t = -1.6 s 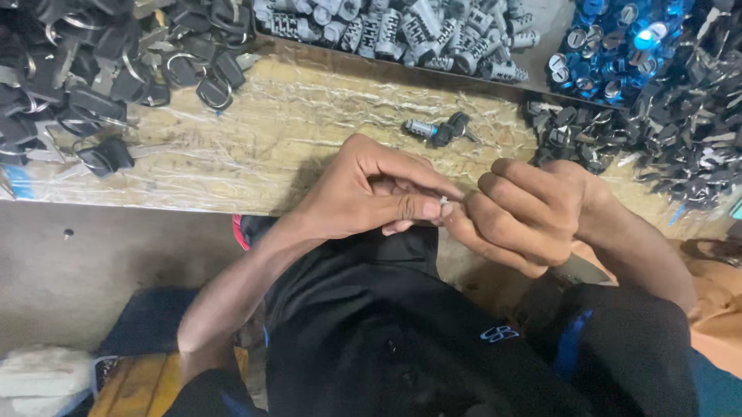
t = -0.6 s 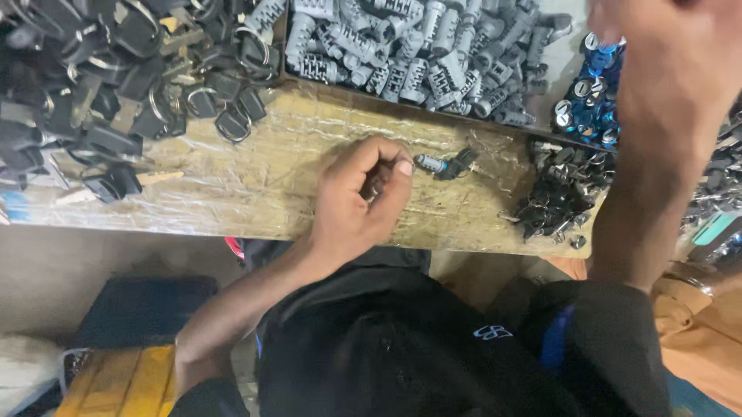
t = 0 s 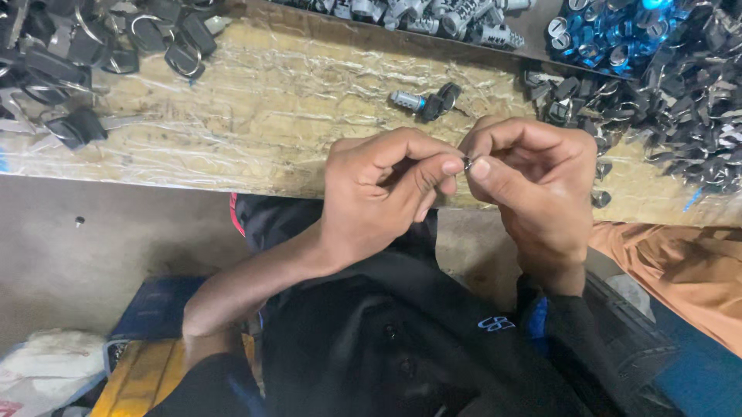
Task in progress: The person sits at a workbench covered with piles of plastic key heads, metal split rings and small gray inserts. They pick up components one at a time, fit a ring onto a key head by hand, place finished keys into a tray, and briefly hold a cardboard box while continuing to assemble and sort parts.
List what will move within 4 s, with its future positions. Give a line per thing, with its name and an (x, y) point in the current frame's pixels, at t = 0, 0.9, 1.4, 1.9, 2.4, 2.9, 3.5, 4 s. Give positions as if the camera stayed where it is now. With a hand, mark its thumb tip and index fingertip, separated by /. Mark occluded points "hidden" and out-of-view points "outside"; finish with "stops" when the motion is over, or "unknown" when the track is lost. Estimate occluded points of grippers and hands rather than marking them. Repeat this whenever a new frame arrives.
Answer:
gray lock cylinder: (463, 166) hidden hidden hidden (421, 155) (420, 163) hidden hidden
left hand: (453, 162)/(458, 163) (414, 127)/(413, 122) (429, 128)/(426, 122) (397, 105)/(399, 114) (410, 153)/(421, 141) (406, 158)/(416, 155) (396, 134)/(398, 137) (392, 118)/(393, 124)
right hand: (478, 166)/(477, 159) (459, 43)/(469, 43) unknown

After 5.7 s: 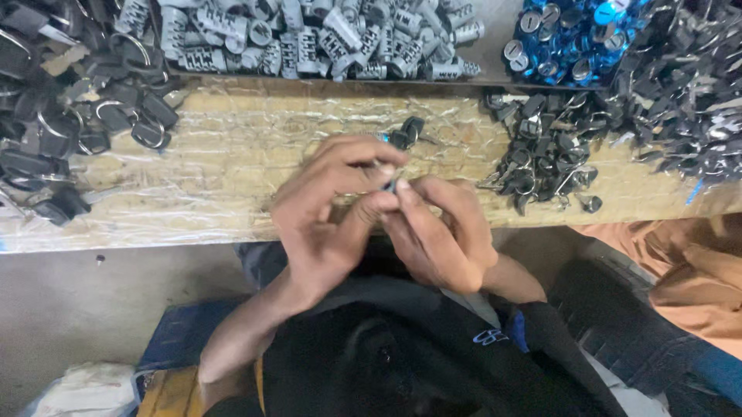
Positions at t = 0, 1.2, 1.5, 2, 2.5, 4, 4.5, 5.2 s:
gray lock cylinder: (390, 185) (369, 146) (425, 201) (406, 253) (392, 214) (396, 168) hidden hidden
blue metal lock cap: hidden hidden (433, 196) (416, 241) (393, 209) hidden hidden hidden
left hand: (396, 192)/(384, 174) (368, 149)/(362, 142) (413, 200)/(412, 193) (413, 243)/(403, 237) (403, 191)/(406, 179) (397, 178)/(399, 171) (393, 170)/(392, 170) (421, 198)/(427, 171)

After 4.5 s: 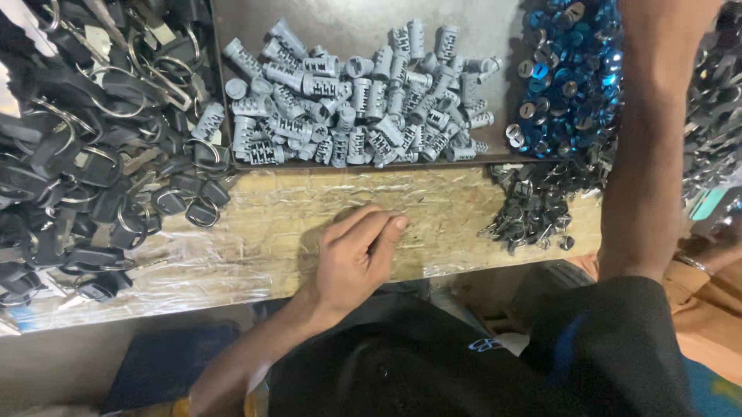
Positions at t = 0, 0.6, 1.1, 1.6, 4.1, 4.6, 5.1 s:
left hand: (401, 220)/(400, 219) (431, 249)/(436, 224) (391, 204)/(384, 202) (388, 208)/(386, 213) (393, 191)/(387, 190) (401, 193)/(394, 192) (382, 189)/(379, 189)

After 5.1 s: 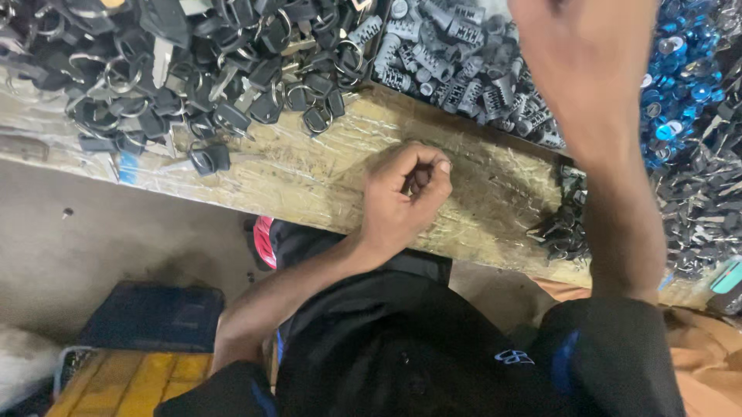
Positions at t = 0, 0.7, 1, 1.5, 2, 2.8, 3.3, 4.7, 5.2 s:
gray lock cylinder: hidden (475, 221) (462, 221) hidden hidden (474, 223) (477, 224) (445, 199) (458, 212)
left hand: (445, 168)/(442, 167) (467, 220)/(474, 222) (453, 217)/(460, 217) (445, 193)/(446, 194) (455, 189)/(456, 193) (468, 221)/(456, 221) (466, 216)/(461, 222) (443, 194)/(445, 189) (457, 205)/(460, 200)

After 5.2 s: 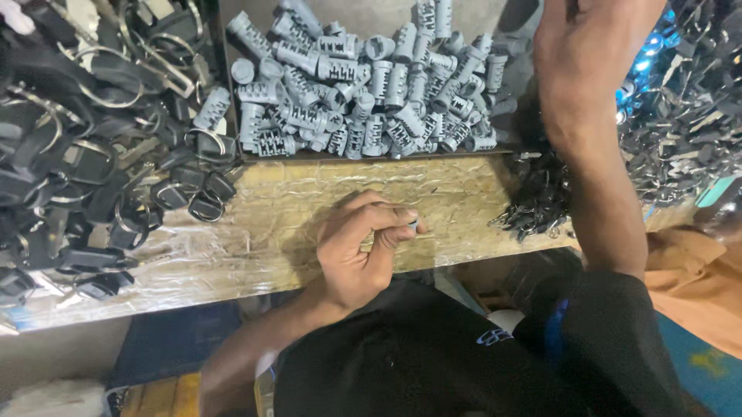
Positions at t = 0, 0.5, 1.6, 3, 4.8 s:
gray lock cylinder: (413, 226) (399, 210) (399, 227) (383, 249) (400, 206)
blue metal lock cap: hidden hidden (401, 224) (387, 247) hidden
black-headed keys on a ring: hidden hidden hidden (421, 249) (426, 202)
left hand: (411, 218)/(411, 214) (391, 198)/(392, 194) (388, 221)/(391, 205) (384, 244)/(388, 231) (396, 212)/(407, 205)

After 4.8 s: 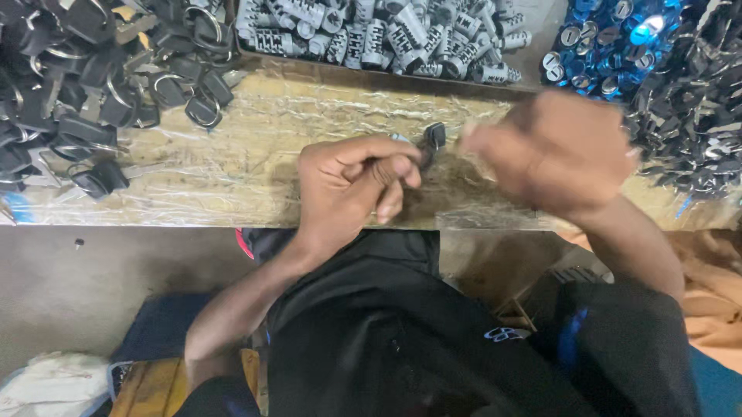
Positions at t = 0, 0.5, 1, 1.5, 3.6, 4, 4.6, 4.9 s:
gray lock cylinder: hidden hidden hidden (457, 188) hidden hidden (436, 197) (416, 186)
left hand: (401, 167)/(414, 160) (407, 155)/(404, 151) (396, 156)/(400, 164) (444, 189)/(444, 190) (362, 82)/(364, 82) (364, 94)/(373, 98) (421, 194)/(433, 187) (403, 187)/(414, 174)

